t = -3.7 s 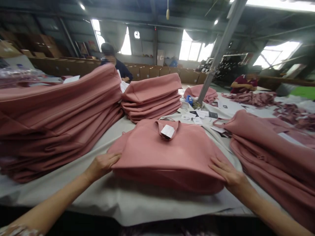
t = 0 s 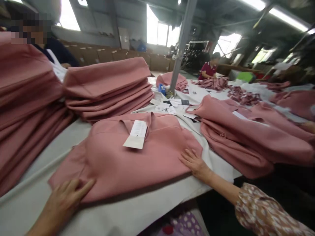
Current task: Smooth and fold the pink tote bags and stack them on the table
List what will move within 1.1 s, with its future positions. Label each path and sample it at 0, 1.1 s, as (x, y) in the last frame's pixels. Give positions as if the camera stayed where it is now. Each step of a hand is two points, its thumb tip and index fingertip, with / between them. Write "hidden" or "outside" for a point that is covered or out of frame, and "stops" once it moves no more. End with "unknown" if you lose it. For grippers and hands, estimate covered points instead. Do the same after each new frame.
left hand: (79, 189)/(93, 181) (157, 189)/(158, 163)
right hand: (195, 165)/(181, 156) (179, 179)/(178, 155)

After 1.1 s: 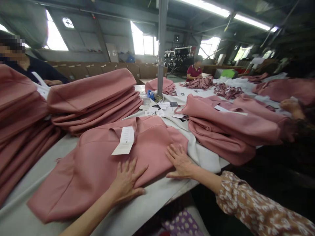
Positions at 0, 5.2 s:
pink tote bag: (113, 164) (136, 158)
right hand: (166, 176)/(164, 154) (174, 137)/(173, 136)

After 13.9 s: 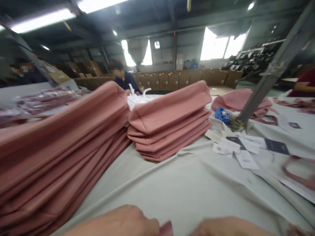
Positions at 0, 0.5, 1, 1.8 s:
pink tote bag: hidden hidden (189, 235) outside

